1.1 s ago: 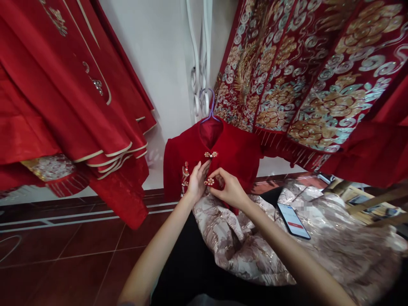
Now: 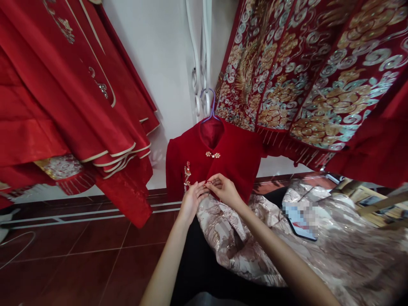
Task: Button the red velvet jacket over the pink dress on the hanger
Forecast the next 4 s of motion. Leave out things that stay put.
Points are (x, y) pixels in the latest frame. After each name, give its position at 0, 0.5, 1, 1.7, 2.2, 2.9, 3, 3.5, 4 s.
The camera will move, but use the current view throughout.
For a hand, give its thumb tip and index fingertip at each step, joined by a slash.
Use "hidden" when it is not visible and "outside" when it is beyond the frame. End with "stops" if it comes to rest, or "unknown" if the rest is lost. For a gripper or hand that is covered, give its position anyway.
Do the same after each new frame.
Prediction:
left hand: (197, 182)/(205, 182) (189, 173)/(187, 169) (189, 172)/(187, 167) (192, 171)/(191, 167) (190, 188)/(187, 184) (194, 196)/(195, 194) (197, 195)/(198, 194) (213, 204)/(216, 200) (206, 192)/(205, 196)
right hand: (207, 184)/(209, 182) (199, 173)/(198, 171) (195, 169)/(193, 167) (194, 167)/(192, 166) (208, 179)/(206, 179) (210, 196)/(212, 193) (211, 196)/(213, 193) (217, 192)/(216, 188) (212, 191)/(212, 190)

